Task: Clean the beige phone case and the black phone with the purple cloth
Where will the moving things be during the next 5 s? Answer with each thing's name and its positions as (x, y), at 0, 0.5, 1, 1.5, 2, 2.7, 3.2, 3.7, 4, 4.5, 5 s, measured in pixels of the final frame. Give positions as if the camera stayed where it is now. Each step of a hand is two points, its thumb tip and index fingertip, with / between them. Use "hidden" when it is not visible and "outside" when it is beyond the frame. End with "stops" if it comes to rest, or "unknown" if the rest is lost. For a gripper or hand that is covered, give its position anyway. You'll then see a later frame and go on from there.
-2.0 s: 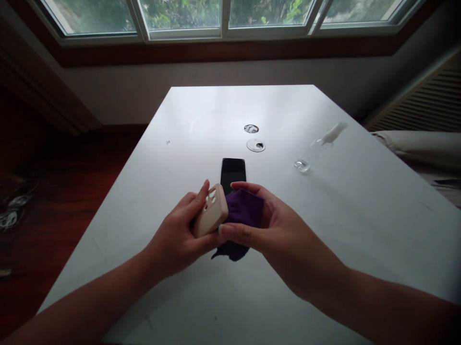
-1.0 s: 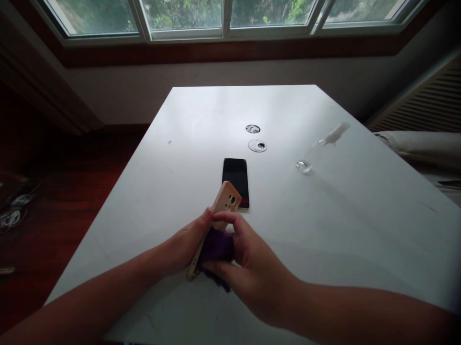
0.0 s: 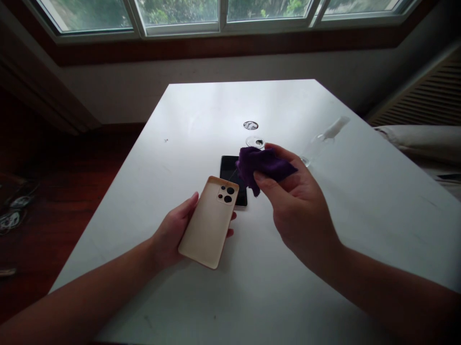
beige phone case: (209, 222) (206, 223) (210, 218) (214, 223) (214, 236) (219, 221) (220, 221) (221, 227) (218, 219) (215, 208) (217, 215)
purple cloth: (261, 168) (217, 213) (213, 234) (221, 215) (225, 205) (211, 239) (235, 210) (235, 205) (225, 224) (234, 224) (237, 199)
left hand: (201, 192)/(227, 201) (204, 197)/(221, 203) (203, 194)/(231, 207) (203, 192)/(229, 202) (202, 194)/(228, 199) (208, 197)/(236, 216) (214, 195)/(236, 209) (216, 199)/(227, 209) (214, 196)/(236, 214) (211, 189)/(233, 197) (215, 195)/(229, 200)
right hand: (254, 174)/(261, 150) (225, 238)/(201, 217) (218, 262)/(194, 247) (225, 240)/(204, 224) (231, 218)/(214, 205) (225, 296)/(211, 286) (235, 256)/(219, 232) (231, 251)/(213, 232) (225, 278)/(204, 252) (230, 270)/(222, 249) (240, 228)/(226, 209)

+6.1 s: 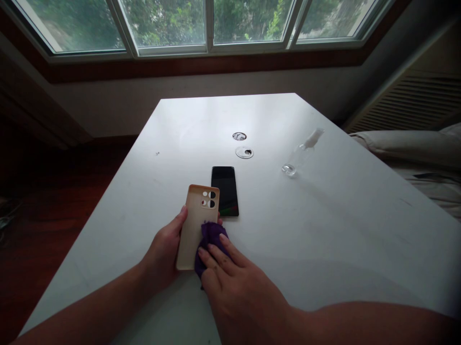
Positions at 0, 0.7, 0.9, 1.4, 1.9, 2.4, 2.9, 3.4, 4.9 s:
beige phone case: (197, 228) (200, 237) (200, 238) (202, 240) (201, 243) (202, 243) (208, 245) (210, 241) (194, 236)
purple cloth: (210, 244) (217, 220) (220, 212) (222, 215) (222, 218) (221, 223) (215, 264) (210, 273) (216, 272)
left hand: (192, 208)/(216, 215) (199, 214)/(209, 217) (200, 214)/(208, 215) (202, 218)/(214, 225) (202, 219)/(216, 229) (205, 218)/(218, 223) (203, 221)/(220, 235) (204, 223)/(222, 230) (186, 209)/(216, 227)
right hand: (205, 288)/(204, 273) (223, 236)/(213, 215) (228, 226)/(218, 205) (230, 228)/(220, 220) (232, 232)/(219, 223) (232, 252)/(219, 251) (212, 299)/(215, 311) (217, 298)/(216, 296) (223, 261)/(212, 262)

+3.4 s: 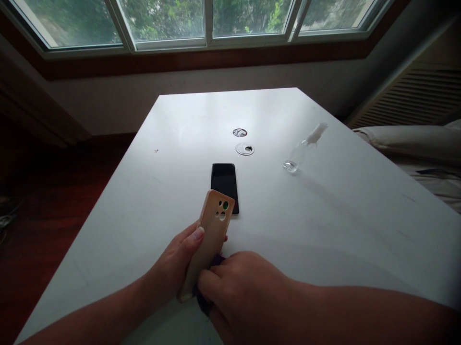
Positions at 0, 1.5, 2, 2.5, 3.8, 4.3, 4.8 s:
beige phone case: (208, 244) (192, 239) (201, 273) (210, 260) (209, 221) (206, 211) (207, 215)
purple cloth: (209, 278) (214, 282) (252, 180) (212, 216) (214, 192) (209, 215) (212, 208)
left hand: (202, 225)/(222, 232) (182, 211)/(215, 228) (205, 232)/(213, 223) (205, 226)/(211, 215) (202, 222)/(212, 206) (188, 203)/(210, 204) (190, 209)/(209, 205)
right hand: (216, 306)/(216, 304) (223, 269)/(210, 270) (257, 168)/(248, 162) (222, 229)/(205, 209) (219, 212)/(207, 184) (221, 251)/(182, 224) (215, 245)/(187, 221)

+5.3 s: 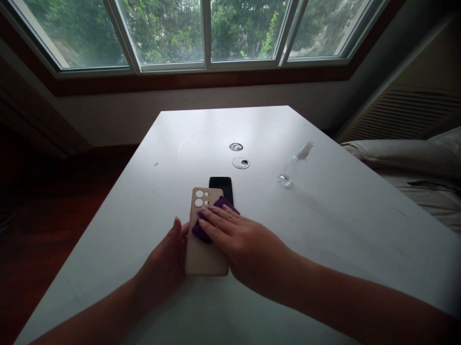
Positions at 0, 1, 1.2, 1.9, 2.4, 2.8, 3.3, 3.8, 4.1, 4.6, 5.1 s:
purple cloth: (215, 219) (212, 219) (213, 218) (202, 234) (199, 237) (203, 230) (205, 229) (207, 226) (208, 221) (214, 223) (207, 228)
left hand: (184, 217)/(210, 214) (184, 217)/(211, 215) (185, 219)/(211, 216) (186, 222)/(209, 221) (178, 217)/(208, 220) (178, 217)/(209, 219) (180, 216)/(210, 215) (181, 218)/(209, 216) (181, 217)/(210, 219) (175, 214)/(210, 224) (190, 226)/(207, 230)
right hand: (221, 244)/(196, 224) (221, 245)/(194, 228) (221, 238)/(199, 220) (203, 269)/(180, 241) (192, 281)/(176, 244) (188, 294)/(184, 231) (188, 301)/(188, 227) (198, 267)/(190, 223) (212, 243)/(196, 214) (213, 244)/(195, 226) (217, 240)/(200, 215)

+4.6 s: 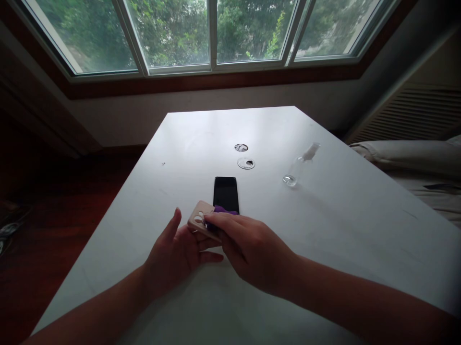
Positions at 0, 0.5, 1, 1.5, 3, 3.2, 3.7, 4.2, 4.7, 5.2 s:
beige phone case: (207, 222) (207, 227) (188, 201) (206, 209) (234, 199) (233, 196) (250, 213) (250, 211) (246, 205) (244, 216)
purple cloth: (220, 217) (213, 221) (226, 206) (238, 193) (262, 204) (265, 198) (281, 191) (255, 206) (245, 215) (256, 194)
left hand: (184, 209)/(216, 218) (198, 220)/(213, 224) (202, 235)/(201, 230) (211, 252)/(217, 253) (224, 233)/(233, 235) (221, 227)/(233, 234) (232, 230)/(238, 250) (240, 227)/(245, 248) (236, 229)/(241, 252) (228, 232)/(232, 251)
right hand: (219, 235)/(203, 219) (222, 233)/(207, 210) (231, 221)/(221, 199) (244, 202)/(243, 174) (277, 195)/(273, 195) (287, 192)/(281, 192) (294, 206)/(297, 202) (274, 241)/(273, 236) (261, 247)/(246, 221) (259, 217)/(251, 192)

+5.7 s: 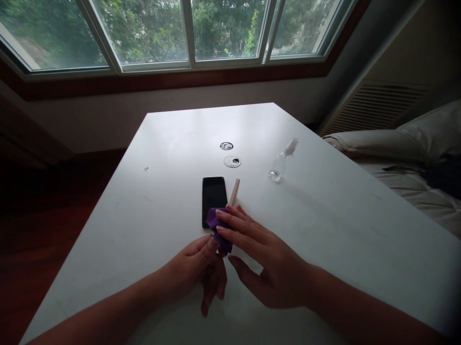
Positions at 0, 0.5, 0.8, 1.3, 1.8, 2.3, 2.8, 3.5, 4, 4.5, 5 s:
beige phone case: (227, 213) (234, 208) (233, 224) (232, 229) (232, 225) (232, 214) (221, 234) (236, 224) (239, 227) (236, 230) (232, 234)
purple cloth: (219, 228) (228, 229) (243, 203) (242, 207) (241, 217) (219, 228) (238, 217) (216, 234) (215, 239) (219, 247) (237, 215)
left hand: (214, 236)/(226, 256) (223, 239)/(231, 245) (225, 248)/(229, 264) (226, 253)/(232, 272) (221, 244)/(223, 273) (210, 232)/(227, 266) (204, 224)/(204, 268) (209, 240)/(223, 277) (211, 248)/(229, 285) unknown
right hand: (240, 257)/(219, 230) (246, 249)/(228, 229) (251, 216)/(241, 196) (249, 217)/(235, 200) (245, 224)/(230, 212) (231, 300)/(220, 231) (248, 222)/(243, 201) (242, 259)/(222, 249) (242, 257)/(226, 252) (243, 262)/(228, 249) (247, 226)/(237, 211)

